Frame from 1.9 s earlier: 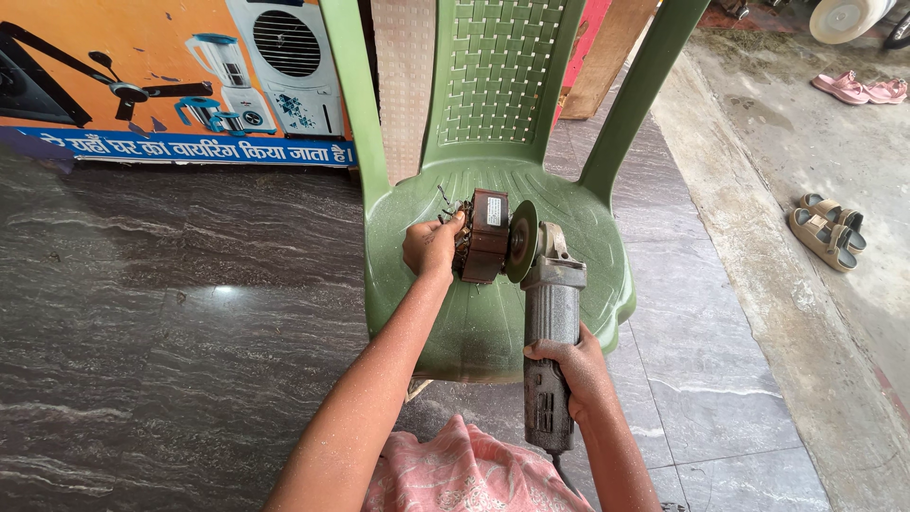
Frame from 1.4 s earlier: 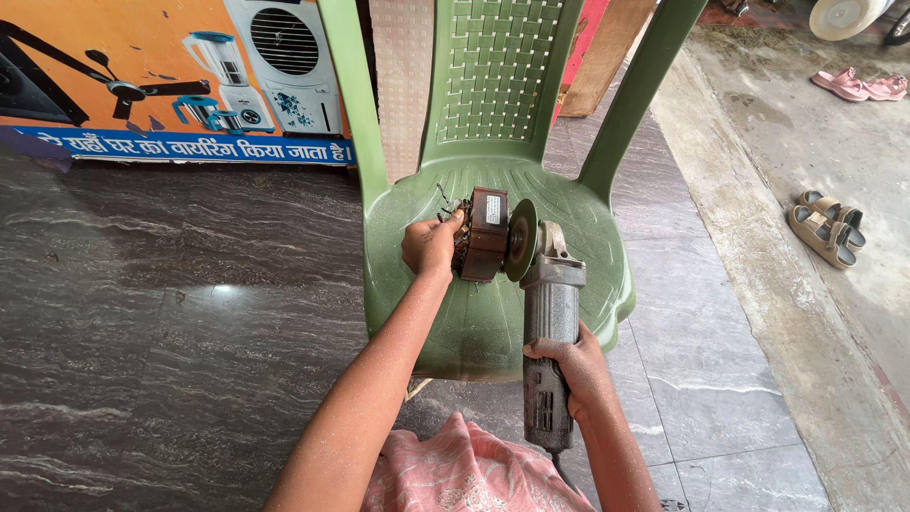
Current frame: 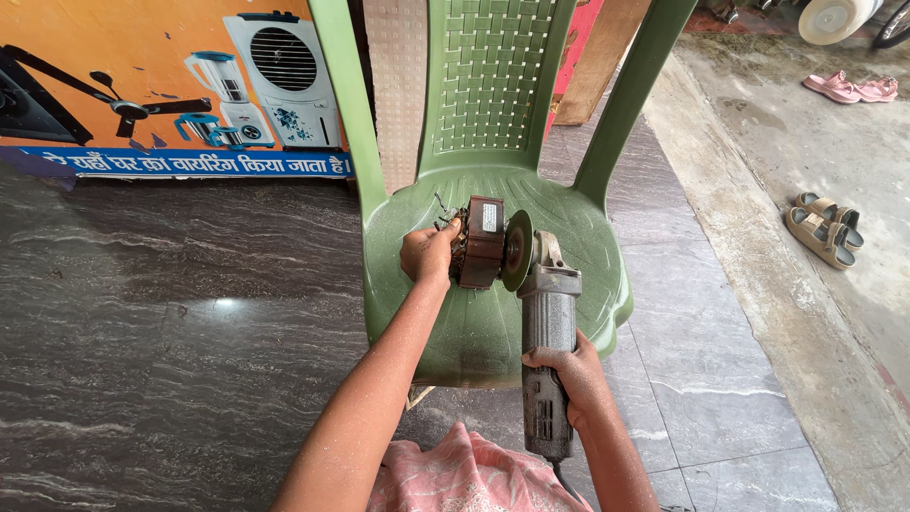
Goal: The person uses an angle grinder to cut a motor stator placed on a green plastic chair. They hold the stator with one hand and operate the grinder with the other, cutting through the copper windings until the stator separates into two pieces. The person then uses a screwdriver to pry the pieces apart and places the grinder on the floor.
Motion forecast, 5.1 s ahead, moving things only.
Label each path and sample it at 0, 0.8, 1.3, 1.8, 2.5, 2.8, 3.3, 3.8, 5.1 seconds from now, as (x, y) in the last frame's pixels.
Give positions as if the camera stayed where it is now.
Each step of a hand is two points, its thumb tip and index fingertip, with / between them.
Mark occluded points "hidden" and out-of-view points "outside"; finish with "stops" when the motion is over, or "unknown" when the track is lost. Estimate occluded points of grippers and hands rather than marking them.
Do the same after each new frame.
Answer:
grey angle grinder with green disc: (547, 321) (548, 320) (547, 318) (546, 321) (547, 317) (552, 318) (567, 314) (557, 315) (547, 315)
right hand: (530, 358)/(545, 331) (530, 358)/(545, 331) (530, 355)/(544, 330) (531, 358)/(545, 332) (531, 355)/(548, 329) (534, 353)/(550, 324) (551, 352)/(565, 325) (540, 356)/(554, 326) (530, 352)/(547, 323)

